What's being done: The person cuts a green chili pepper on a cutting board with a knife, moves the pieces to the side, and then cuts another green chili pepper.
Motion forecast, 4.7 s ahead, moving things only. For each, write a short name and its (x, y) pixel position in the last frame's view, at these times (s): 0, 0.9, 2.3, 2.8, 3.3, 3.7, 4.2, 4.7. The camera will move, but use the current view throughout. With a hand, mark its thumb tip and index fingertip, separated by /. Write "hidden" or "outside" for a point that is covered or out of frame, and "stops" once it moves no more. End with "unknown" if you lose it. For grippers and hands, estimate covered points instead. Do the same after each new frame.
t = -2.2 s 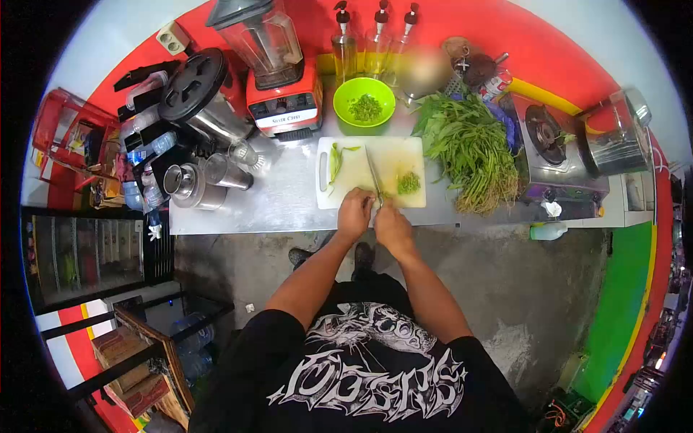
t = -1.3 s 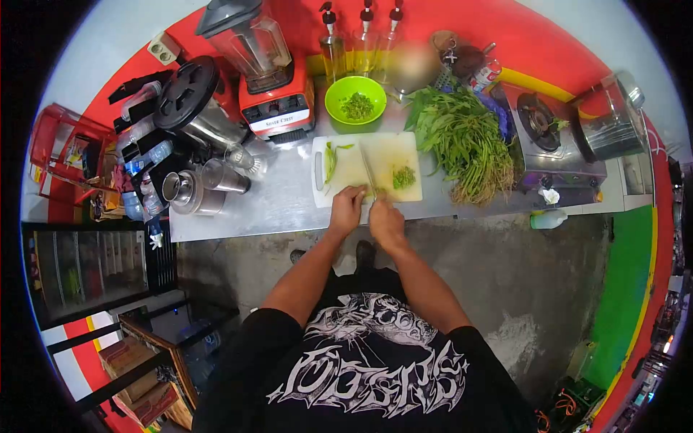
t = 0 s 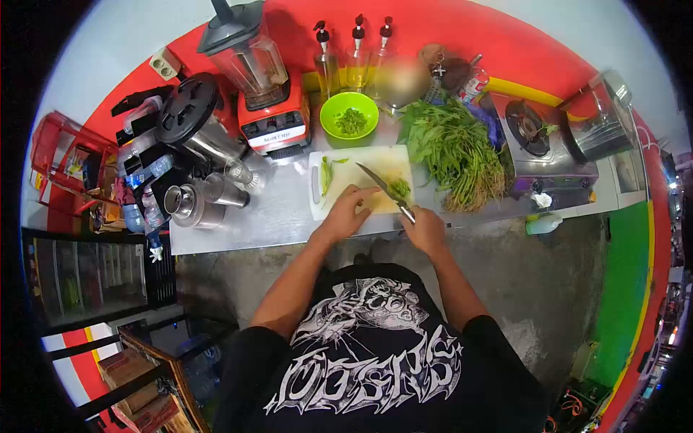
kitchen knife: (389, 192) (392, 199) (391, 190) (387, 190) (375, 199) (391, 197) stops
green chili pepper: (327, 175) (327, 175) (327, 175) (327, 175) (327, 181) (326, 172) (343, 194) (351, 194)
left hand: (368, 210)/(378, 187) (377, 209)/(402, 191) (322, 192)/(320, 192) (316, 190)/(315, 187) (317, 182)/(314, 182) (310, 168)/(305, 163) (327, 181)/(322, 176) (329, 195)/(327, 195)
right hand: (402, 215)/(412, 213) (410, 221)/(418, 217) (409, 209)/(414, 214) (405, 209)/(409, 212) (398, 217)/(401, 218) (406, 218)/(409, 222) (401, 222)/(403, 227) (401, 223)/(403, 228)

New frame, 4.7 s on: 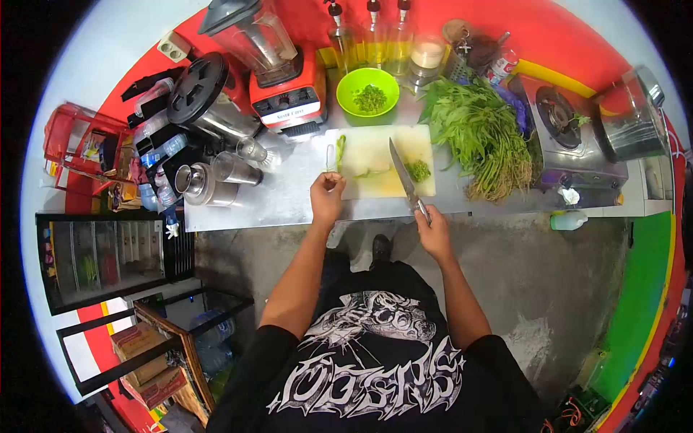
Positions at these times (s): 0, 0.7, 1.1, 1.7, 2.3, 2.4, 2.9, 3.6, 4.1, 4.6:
kitchen knife: (408, 183) (394, 176) (395, 181) (388, 168) (387, 176) (387, 179) (384, 173) (382, 175) (380, 173) (377, 164)
left hand: (343, 175)/(341, 175) (341, 189)/(342, 183) stops
right hand: (417, 208)/(420, 214) (401, 209)/(410, 206) (403, 214)/(411, 212) (402, 197)/(405, 192) (395, 208)/(400, 203) (393, 213)/(399, 208) (391, 205)/(398, 200) (392, 212)/(398, 204) (391, 207)/(396, 199) (390, 195)/(393, 191)

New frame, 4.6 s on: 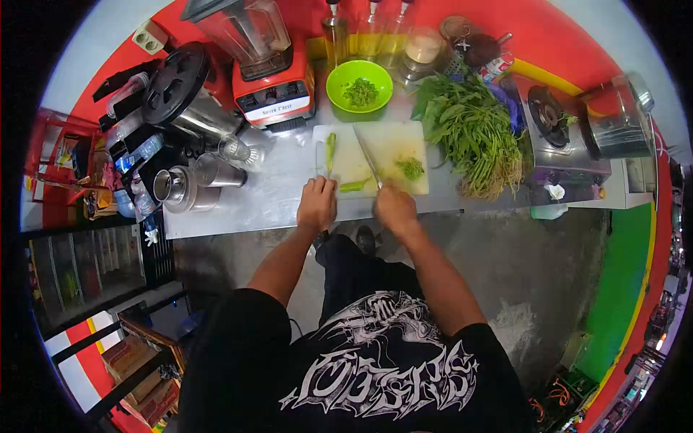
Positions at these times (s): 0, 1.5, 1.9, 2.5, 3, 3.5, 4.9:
kitchen knife: (370, 162) (367, 174) (366, 174) (362, 179) (359, 172) (358, 171) (401, 174)
green chili pepper: (354, 185) (354, 185) (354, 185) (354, 185) (354, 185) (354, 185) (375, 181)
left hand: (331, 193)/(334, 183) (332, 193)/(333, 183) (332, 194)/(333, 184) (332, 195)/(333, 185) (332, 193)/(333, 184) (331, 191)/(333, 184) (373, 188)/(373, 176)
right hand: (385, 194)/(387, 190) (380, 207)/(385, 200) (378, 208)/(383, 202) (373, 215)/(381, 206) (370, 210)/(379, 201) (371, 210)/(377, 197) (401, 204)/(411, 198)

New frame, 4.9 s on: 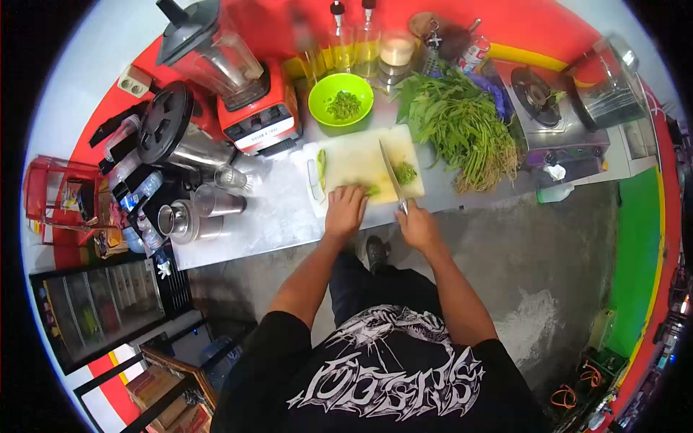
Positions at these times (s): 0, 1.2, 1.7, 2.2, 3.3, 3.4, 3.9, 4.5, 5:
kitchen knife: (393, 180) (376, 184) (371, 179) (368, 176) (367, 181) (363, 175) (363, 179) stops
green chili pepper: (369, 191) (365, 188) (362, 190) (362, 189) (360, 190) (363, 196) (361, 193) (357, 198) hidden
left hand: (367, 198)/(365, 186) (362, 194)/(364, 189) (363, 194)/(365, 189) (361, 193)/(363, 188) (360, 194)/(359, 190) (359, 192)/(359, 190) (357, 193)/(356, 191) (350, 205)/(352, 194) (348, 212)/(353, 195)
right hand: (398, 210)/(407, 202) (391, 221)/(397, 211) (389, 210)/(391, 202) (386, 203)/(389, 198) (381, 218)/(385, 209) (379, 206)/(381, 195) (380, 211)/(383, 197) (374, 218)/(382, 199) (376, 218)/(382, 203)

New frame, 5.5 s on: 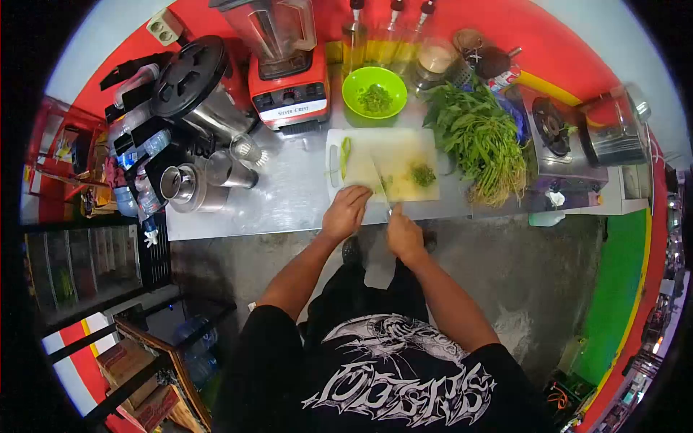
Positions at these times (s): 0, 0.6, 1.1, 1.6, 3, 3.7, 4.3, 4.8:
kitchen knife: (383, 185) (380, 177) (378, 180) (376, 175) (380, 177) (377, 180) (372, 174) (371, 175)
right hand: (393, 224)/(400, 209) (396, 216)/(399, 200) (392, 215)/(395, 207) (389, 209)/(393, 201) (389, 217)/(396, 207) (387, 217)/(393, 207) (385, 211)/(388, 202) (380, 209)/(386, 199)

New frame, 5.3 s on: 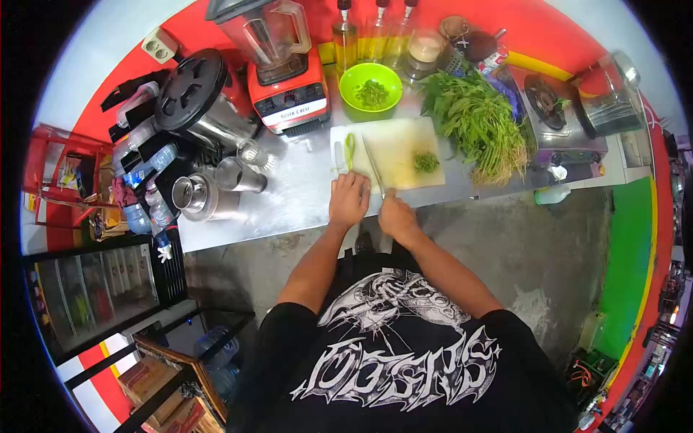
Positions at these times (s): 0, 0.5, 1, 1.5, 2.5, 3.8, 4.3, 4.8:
kitchen knife: (376, 169) (372, 166) (370, 167) (369, 171) (400, 158) (414, 165) (418, 166) (413, 170)
curved green chili pepper: (350, 149) (350, 149) (350, 149) (350, 149) (350, 149) (349, 153) (358, 148) (377, 159)
left hand: (367, 186)/(366, 181) (367, 186)/(366, 181) (367, 186)/(365, 181) (367, 185)/(365, 183) (381, 175)/(377, 167) (347, 183)/(344, 181) (375, 175)/(373, 171) (366, 179)/(365, 177)
right hand: (387, 204)/(392, 196) (385, 199)/(389, 190) (383, 202)/(387, 193) (382, 206)/(386, 199) (411, 191)/(415, 182) (425, 196)/(429, 192) stops

